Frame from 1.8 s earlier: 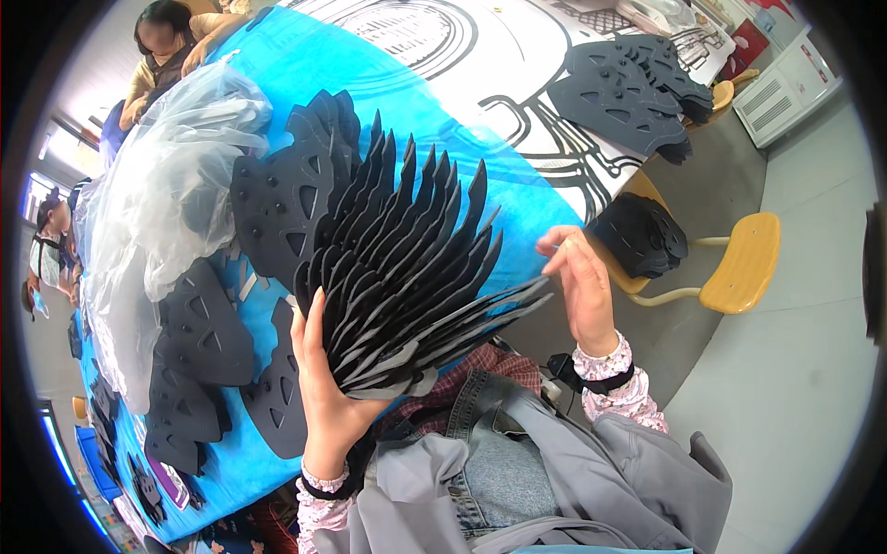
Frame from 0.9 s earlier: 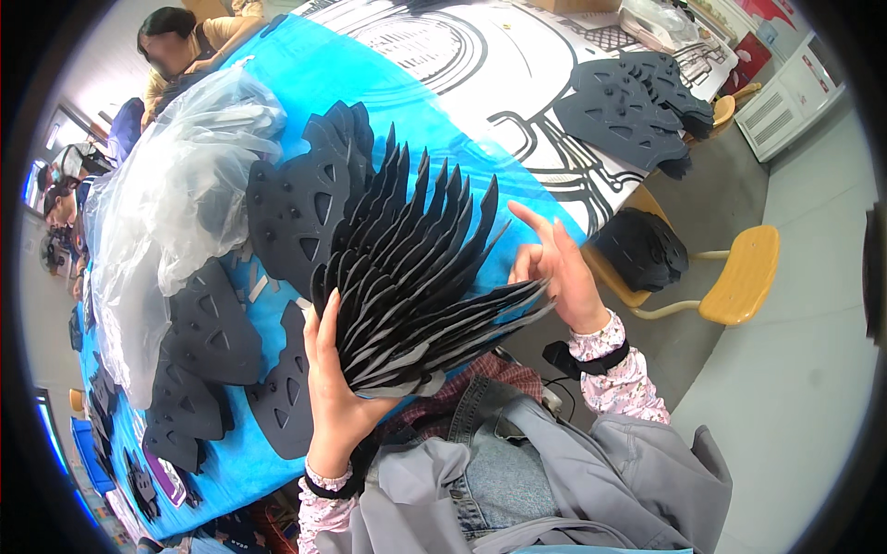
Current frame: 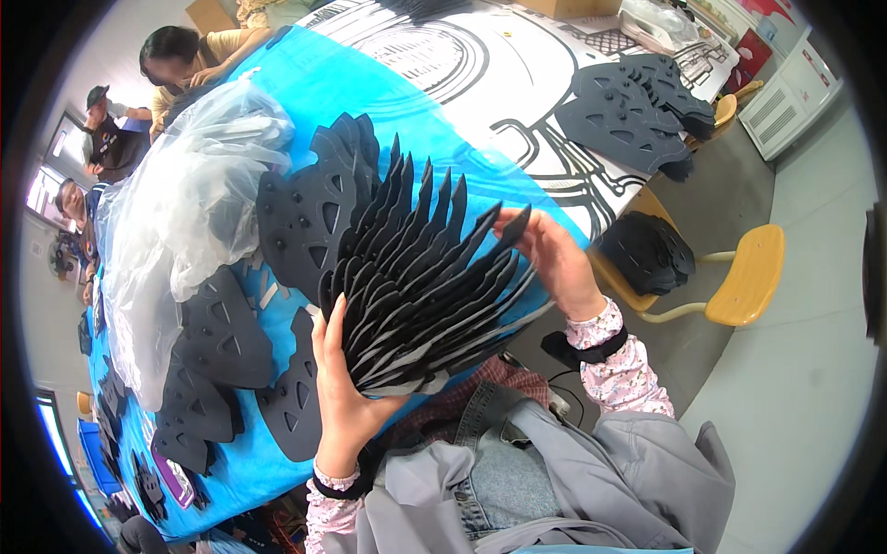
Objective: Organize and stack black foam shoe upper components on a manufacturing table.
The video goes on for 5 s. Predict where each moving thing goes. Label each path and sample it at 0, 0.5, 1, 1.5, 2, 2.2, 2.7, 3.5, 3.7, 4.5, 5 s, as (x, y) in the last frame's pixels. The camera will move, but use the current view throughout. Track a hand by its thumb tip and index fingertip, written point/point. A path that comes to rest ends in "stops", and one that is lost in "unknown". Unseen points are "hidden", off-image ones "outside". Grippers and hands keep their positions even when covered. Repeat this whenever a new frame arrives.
thick stack of black foam shoe uppers: (430, 313) (436, 318) (433, 323) (431, 321) (431, 323) (435, 326) (433, 320) (435, 316) (448, 324) (430, 356) (456, 374)
smaller stack of black foam shoe uppers: (396, 222) (397, 225) (405, 222) (404, 220) (404, 218) (406, 220) (400, 217) (397, 219) (403, 225) (390, 246) (378, 248)
left hand: (404, 381)/(342, 298) (402, 375)/(341, 295) (399, 375)/(337, 294) (399, 375)/(337, 294) (402, 373)/(341, 296) (400, 377)/(341, 295) (407, 375)/(341, 297) (397, 375)/(341, 296) (395, 375)/(342, 293) (413, 392)/(347, 284) (347, 318)/(321, 265)
right hand: (549, 209)/(501, 209) (541, 269)/(511, 245) (599, 282)/(550, 319) (582, 265)/(539, 278) (582, 248)/(537, 268) (570, 225)/(521, 215) (566, 227)/(511, 220) (561, 210)/(519, 238) (610, 256)/(527, 225) (513, 315)/(516, 270) (550, 326)/(557, 273)

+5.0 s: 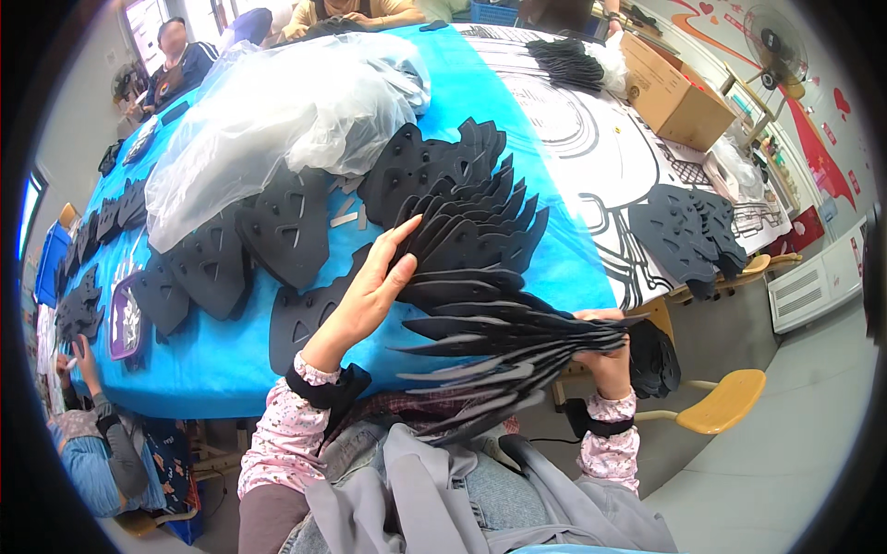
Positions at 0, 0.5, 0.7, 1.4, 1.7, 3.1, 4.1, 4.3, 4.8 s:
thick stack of black foam shoe uppers: (499, 346) (601, 102) (524, 40) (465, 125) (467, 117) stops
smaller stack of black foam shoe uppers: (474, 229) (475, 258) (511, 262) (509, 279) (513, 278) (198, 266) (333, 348) (343, 357) (325, 335)
black foam shoe upper with triangular cutouts: (305, 316) (305, 316) (305, 316) (305, 316) (305, 316) (203, 335) hidden hidden hidden
left hand: (420, 266)/(416, 217) (443, 308)/(431, 223) (449, 335)/(468, 262) (449, 347)/(465, 274) (446, 333)/(466, 275) (198, 367)/(207, 337) (306, 388)/(293, 342) (315, 395)/(293, 349) (299, 385)/(262, 306)
right hand: (565, 358)/(588, 318) (695, 200)/(685, 166) (601, 79)/(592, 73) (514, 116)/(518, 127) (574, 99)/(568, 113) (439, 269)/(425, 243) (377, 339)/(410, 283) (378, 343)/(415, 280) (447, 279)/(404, 251)

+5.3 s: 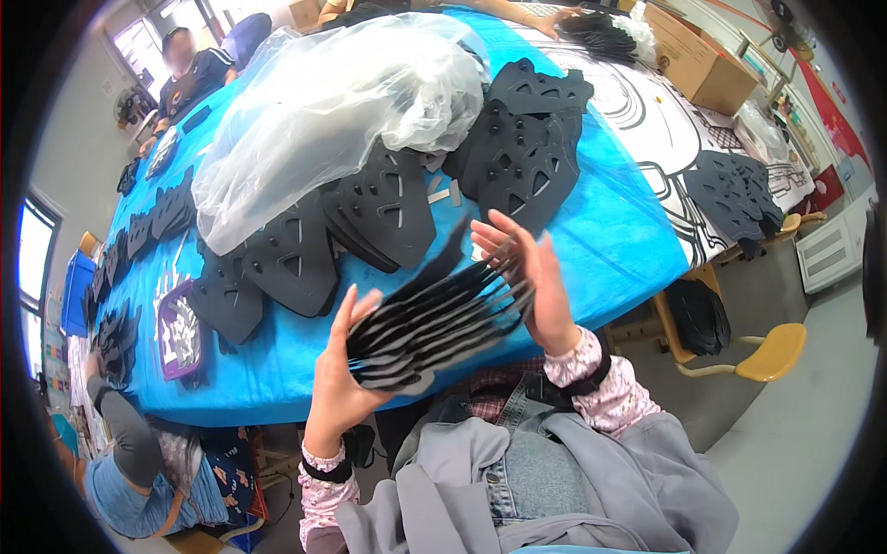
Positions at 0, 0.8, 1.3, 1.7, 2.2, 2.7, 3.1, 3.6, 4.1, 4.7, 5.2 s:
single black foam shoe upper: hidden (509, 206) (504, 166) (502, 173) stops
left hand: (413, 381)/(362, 286) (410, 361)/(368, 297) stops
right hand: (550, 230)/(493, 213) (553, 188)/(561, 208) (549, 152)/(551, 181) (550, 170)/(544, 196) (572, 309)/(548, 276) (560, 289)/(531, 287) (564, 285)/(536, 310) (554, 269)/(520, 306) (559, 282)/(522, 305) (588, 285)/(550, 278) (577, 306)/(546, 323)

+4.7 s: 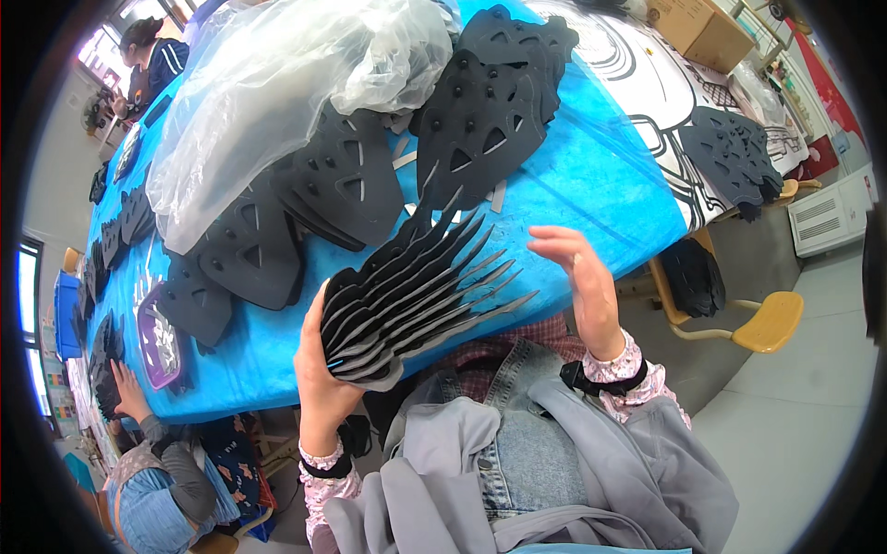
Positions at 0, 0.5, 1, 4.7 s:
left hand: (382, 346)/(327, 283) (382, 344)/(326, 280) (384, 346)/(328, 284) (127, 369)/(116, 358)
right hand: (578, 256)/(535, 247) (566, 281)/(532, 298) (550, 267)/(522, 284) unknown

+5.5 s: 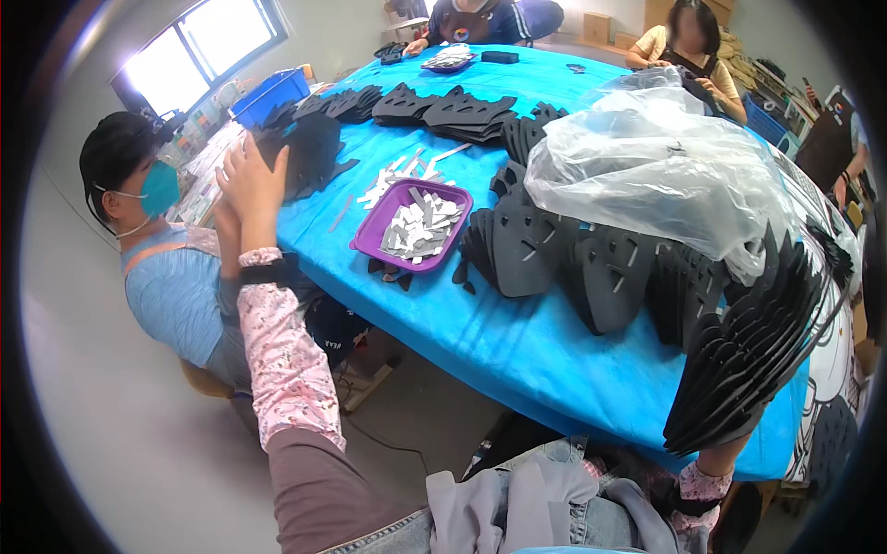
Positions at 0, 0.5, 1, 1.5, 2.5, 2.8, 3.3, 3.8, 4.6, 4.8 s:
smaller stack of black foam shoe uppers: hidden (745, 372) (773, 379) (758, 373) (738, 383) (732, 372) (720, 370) (712, 402) (756, 405) (763, 405)
curved black foam shoe upper: (302, 155) (364, 99) (716, 387) (701, 383) (694, 398) (674, 389) (672, 385) (667, 415) (724, 434) (738, 435)
left hand: (278, 146)/(244, 131) (316, 143)/(320, 133) (706, 400)/(704, 380) (685, 405)/(691, 387) (686, 420)/(690, 417) (663, 406)/(667, 402) (668, 393)/(667, 379) (664, 374)/(669, 356) (726, 430)/(743, 342) (746, 423)/(749, 361)

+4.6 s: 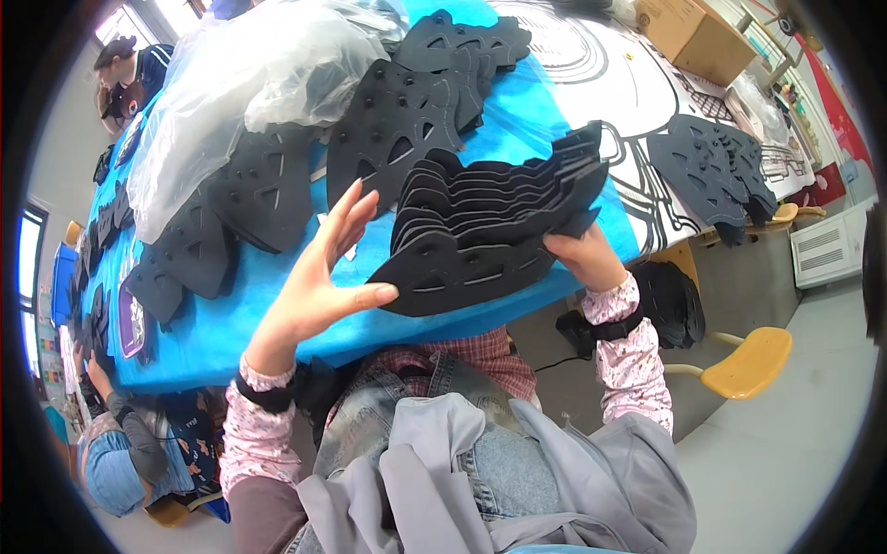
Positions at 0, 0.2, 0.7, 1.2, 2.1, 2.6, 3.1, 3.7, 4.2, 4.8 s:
smaller stack of black foam shoe uppers: (496, 211) (492, 207) (501, 202) (495, 190) (495, 230) (494, 229) (501, 230) (495, 237) (535, 229) (612, 150)
curved black foam shoe upper: (471, 273) (479, 266) (490, 257) (488, 260) hidden hidden hidden hidden hidden hidden
left hand: (393, 295)/(357, 179) (446, 258)/(422, 178) (468, 218)/(426, 171) (455, 229)/(420, 145) (450, 291)/(419, 164) (455, 290)/(415, 165) (451, 291)/(411, 169) (455, 291)/(421, 170) (480, 244)/(442, 185) (541, 262)/(513, 186)
right hand: (542, 239)/(534, 202) (542, 215)/(529, 190) (554, 206)/(539, 190) (554, 219)/(549, 186) (659, 279)/(626, 234) (639, 273)/(585, 292) (632, 242)/(583, 207) (647, 209)/(584, 196) (615, 306)/(572, 240) (645, 144)/(619, 125)

